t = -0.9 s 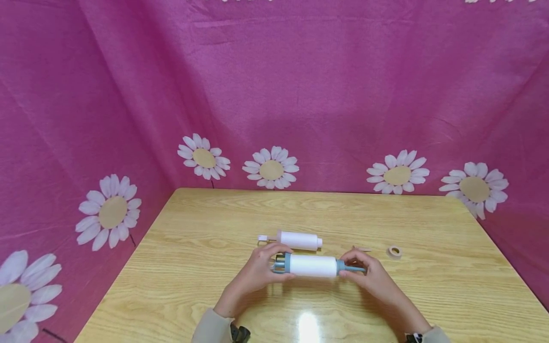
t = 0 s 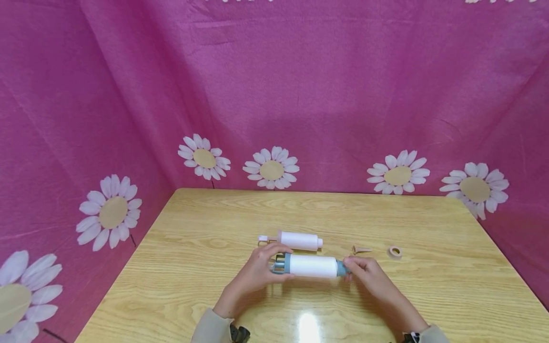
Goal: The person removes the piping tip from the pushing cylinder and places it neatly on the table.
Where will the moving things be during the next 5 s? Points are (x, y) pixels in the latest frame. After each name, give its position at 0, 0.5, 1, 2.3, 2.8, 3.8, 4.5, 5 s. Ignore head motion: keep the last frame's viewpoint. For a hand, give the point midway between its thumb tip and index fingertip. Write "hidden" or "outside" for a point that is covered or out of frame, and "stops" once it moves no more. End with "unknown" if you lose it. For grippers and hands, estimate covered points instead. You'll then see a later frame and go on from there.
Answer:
white piping cylinder with teal handle: (305, 265) (303, 265) (302, 264) (302, 264) (301, 264) (294, 269) stops
left hand: (296, 261) (295, 260) (294, 260) (293, 259) (293, 260) (287, 262) stops

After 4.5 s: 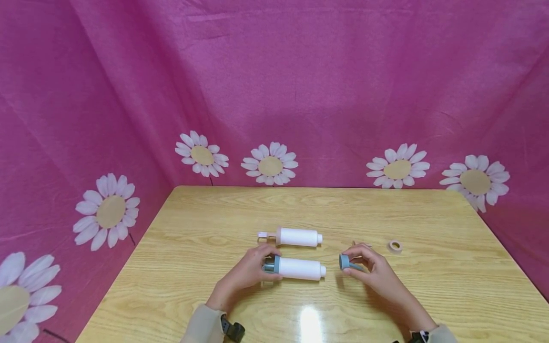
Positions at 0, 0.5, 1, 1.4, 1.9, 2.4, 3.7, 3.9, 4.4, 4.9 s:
teal screw ring: (344, 261) (344, 261) (339, 260) (332, 259) (324, 260) stops
teal piping tip: (356, 267) (356, 267) (351, 266) (344, 265) (335, 264) (331, 264) (327, 263) (327, 264) (324, 261) (318, 262)
left hand: (285, 262) (285, 262) (289, 250) (302, 252) (317, 257) stops
right hand: (344, 257) (344, 257) (339, 256) (332, 255) (325, 256) (322, 256) (333, 259) (332, 259) (327, 254) (321, 258)

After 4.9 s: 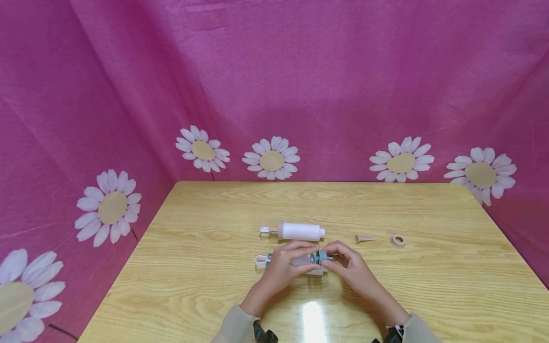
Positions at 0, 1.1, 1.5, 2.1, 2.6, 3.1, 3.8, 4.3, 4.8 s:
teal screw ring: (323, 256) (331, 257) (347, 256) (378, 259) (397, 259) (412, 260) (419, 263) (421, 270) (422, 273)
teal piping tip: (320, 257) (308, 253) (319, 254) (342, 254) (356, 257) (367, 261) (371, 263) stops
left hand: (321, 253) (310, 252) (322, 252) (343, 253) (357, 254) (367, 257) (371, 259) stops
right hand: (323, 254) (332, 254) (348, 253) (376, 255) (395, 256) (409, 257) (416, 259) (416, 266) (415, 269)

